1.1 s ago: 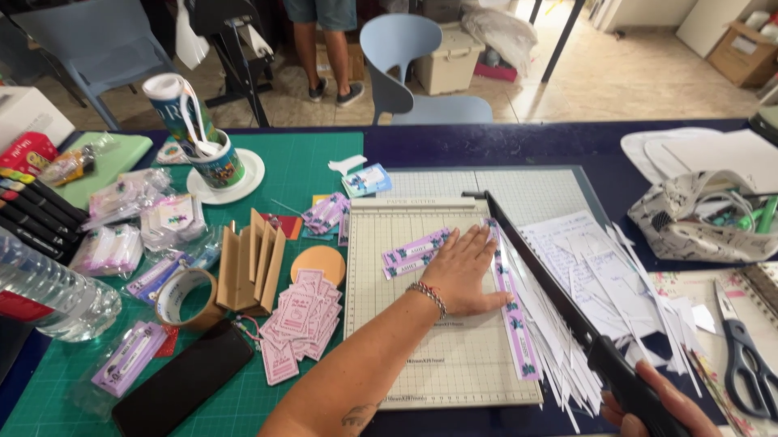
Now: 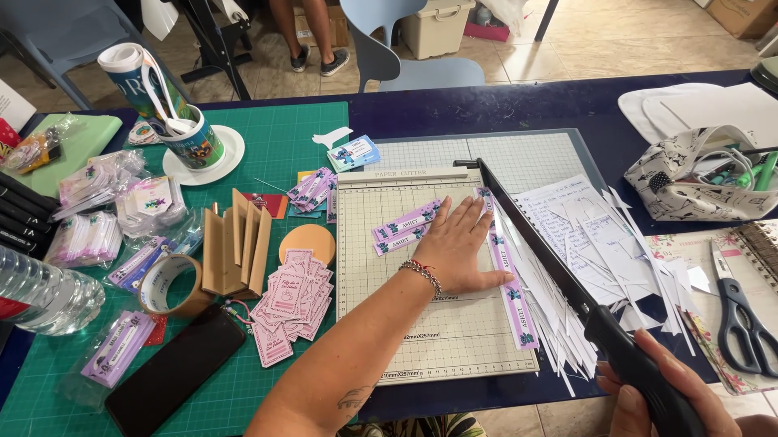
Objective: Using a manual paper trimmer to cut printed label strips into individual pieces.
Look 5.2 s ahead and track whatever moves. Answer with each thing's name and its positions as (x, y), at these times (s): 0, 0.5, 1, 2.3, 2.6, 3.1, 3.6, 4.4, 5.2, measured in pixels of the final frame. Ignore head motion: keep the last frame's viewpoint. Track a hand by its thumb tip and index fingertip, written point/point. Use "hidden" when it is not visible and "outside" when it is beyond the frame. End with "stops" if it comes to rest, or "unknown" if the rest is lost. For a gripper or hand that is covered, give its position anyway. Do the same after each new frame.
long purple printed label strip: (507, 272) (507, 271) (509, 273) (548, 345) (501, 345) (477, 316) (442, 303) (450, 308) (453, 306)
paper trimmer's black blade arm: (565, 283) (559, 285) (543, 283) (591, 320) (600, 325) (612, 343) (578, 332) (587, 302) (592, 297)
left hand: (514, 278)/(490, 211) (517, 285)/(491, 211) (518, 294)/(493, 213) (546, 369)/(511, 289) outside/(476, 353) (409, 379)/(427, 363) (452, 405)/(434, 397) (555, 324)/(530, 274) (480, 337)/(515, 297)
right hand: (636, 384)/(663, 362) (613, 418)/(644, 374) (583, 410)/(591, 376) (651, 388)/(679, 367) (650, 397)/(672, 368) (655, 407)/(652, 370) (637, 390)/(631, 354) (664, 363)/(677, 329) (656, 356)/(666, 321)

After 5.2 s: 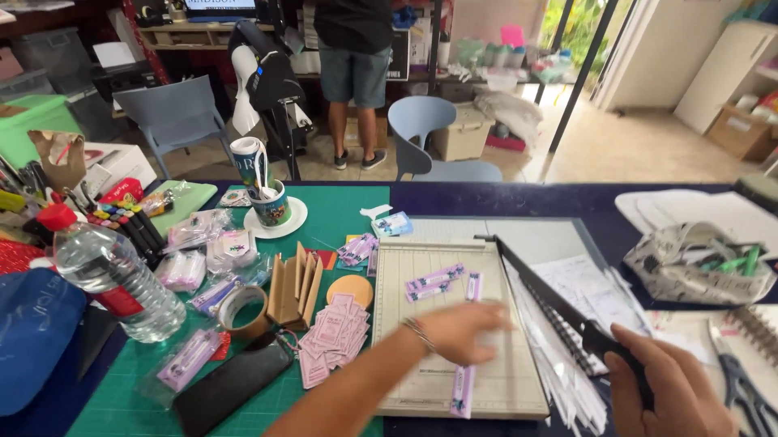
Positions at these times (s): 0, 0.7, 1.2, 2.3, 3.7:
long purple printed label strip: (468, 340) (516, 329) stops
paper trimmer's black blade arm: (566, 313) (560, 314) (561, 320) (561, 324) (558, 329)
left hand: (489, 361)/(519, 334) (531, 353)/(512, 287) (532, 340)/(508, 285) stops
right hand: (614, 356)/(618, 329) (617, 377)/(626, 351) (619, 401)/(624, 367) (616, 403)/(623, 368) (606, 394)/(608, 371)

